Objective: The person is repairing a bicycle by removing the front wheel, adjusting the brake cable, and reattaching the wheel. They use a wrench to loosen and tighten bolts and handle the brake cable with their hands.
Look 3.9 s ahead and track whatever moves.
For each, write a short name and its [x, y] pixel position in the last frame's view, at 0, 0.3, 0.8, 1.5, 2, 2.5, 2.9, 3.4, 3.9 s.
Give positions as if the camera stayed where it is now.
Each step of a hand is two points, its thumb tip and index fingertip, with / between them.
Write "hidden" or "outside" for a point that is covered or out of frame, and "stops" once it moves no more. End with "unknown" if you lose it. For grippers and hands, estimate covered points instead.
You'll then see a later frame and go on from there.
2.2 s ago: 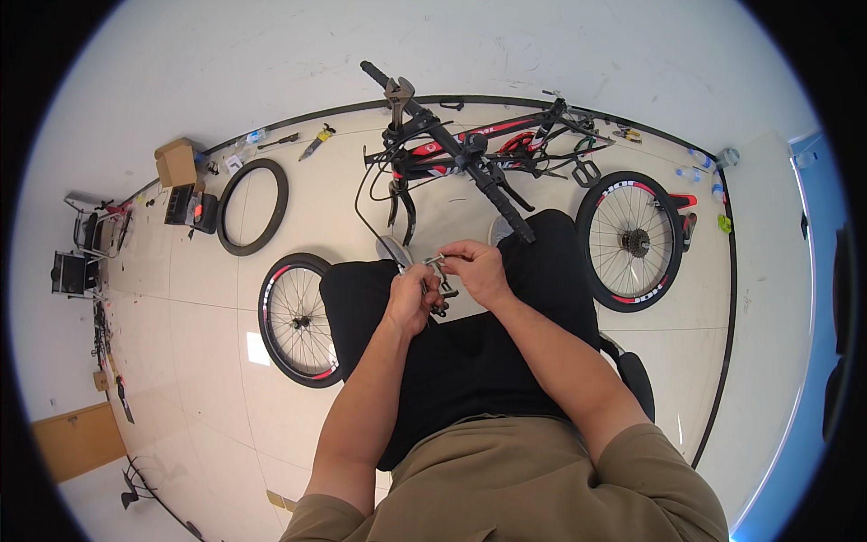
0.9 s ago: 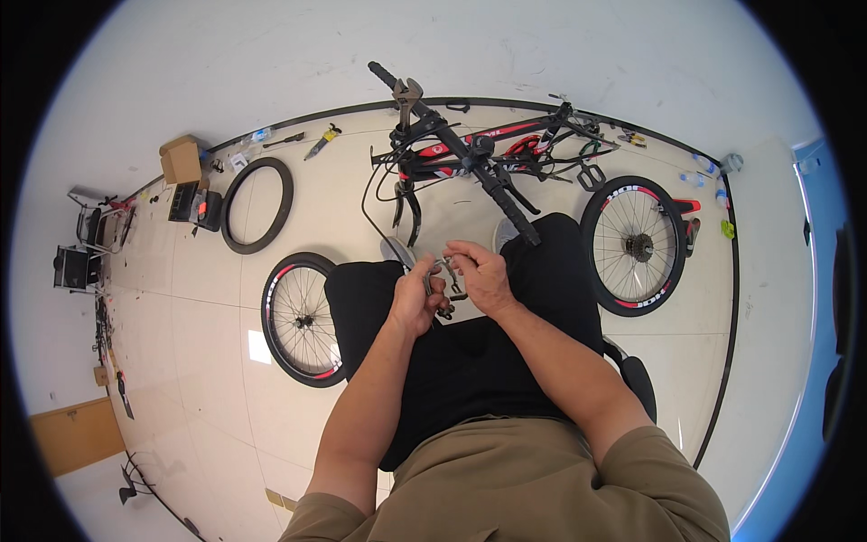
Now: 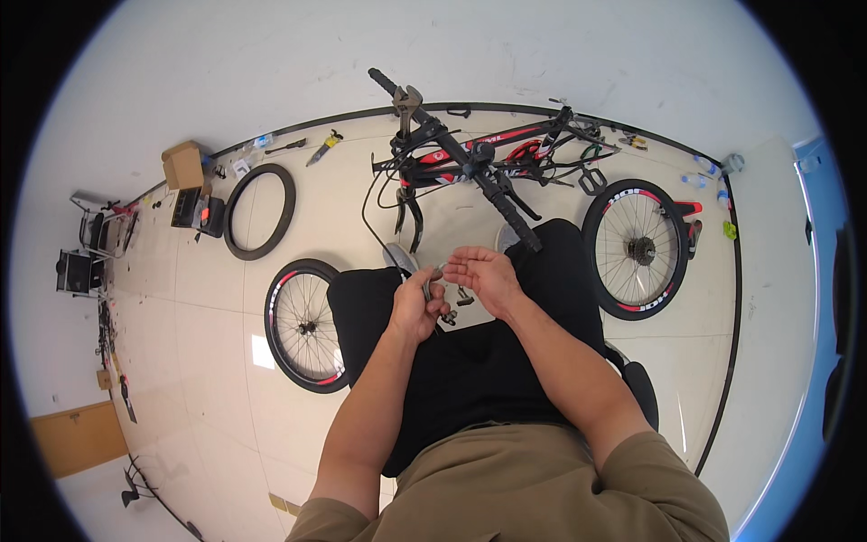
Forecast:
silver brake caliper with cable: [446, 289] [444, 287] [447, 290] [462, 292] stops
left hand: [429, 268]/[440, 274] [427, 267]/[439, 273] [433, 269]/[442, 275] [453, 266]/[455, 280] stops
right hand: [466, 259]/[454, 253] [466, 261]/[454, 250] [463, 263]/[456, 256] [468, 255]/[465, 258] [469, 262]/[466, 257] [472, 264]/[467, 256] [475, 263]/[469, 256] stops

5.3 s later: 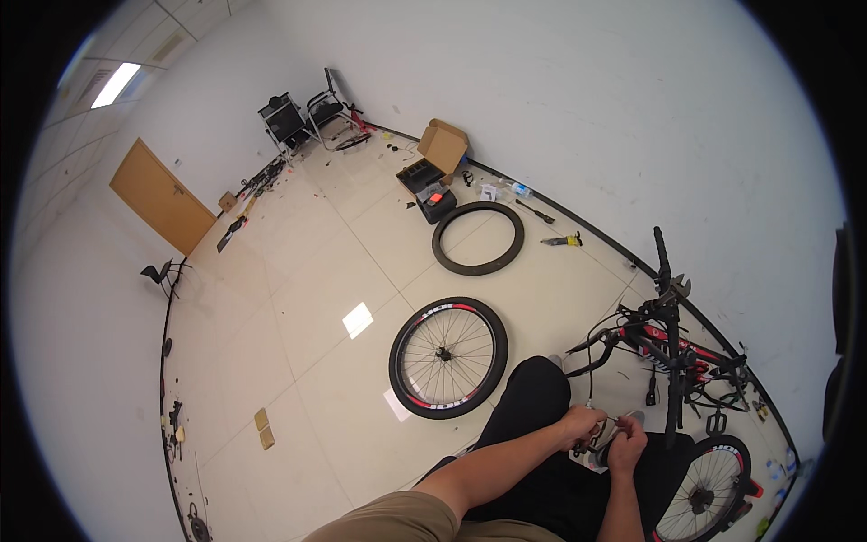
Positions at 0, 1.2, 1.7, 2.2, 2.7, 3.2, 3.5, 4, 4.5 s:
silver brake caliper with cable: [596, 434] [590, 426] [591, 421] [593, 423] [592, 423] [593, 416] [591, 408] stops
left hand: [606, 414]/[597, 425] [599, 411]/[593, 417] [596, 408]/[589, 413] [598, 408]/[589, 414] [599, 409]/[590, 414] [595, 415]/[591, 414] [596, 417]/[596, 411] stops
right hand: [621, 434]/[619, 419] [612, 431]/[611, 416] [606, 430]/[604, 413] [608, 431]/[605, 414] [607, 430]/[604, 417] [604, 432]/[608, 407] [604, 431]/[609, 405] [603, 434]/[604, 413] [605, 430]/[609, 405]

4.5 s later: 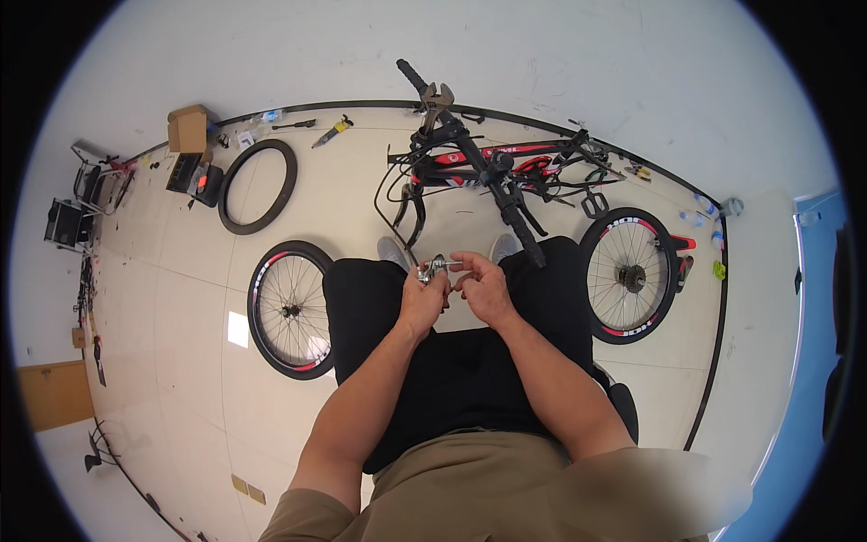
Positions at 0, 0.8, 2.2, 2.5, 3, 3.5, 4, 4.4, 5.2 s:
right hand: [465, 282]/[452, 256] [470, 282]/[449, 262] [450, 270]/[447, 266] [461, 274]/[448, 260] [447, 268]/[447, 271] [448, 270]/[447, 268] [444, 272]/[444, 265] [448, 273]/[445, 266] [459, 275]/[451, 263]

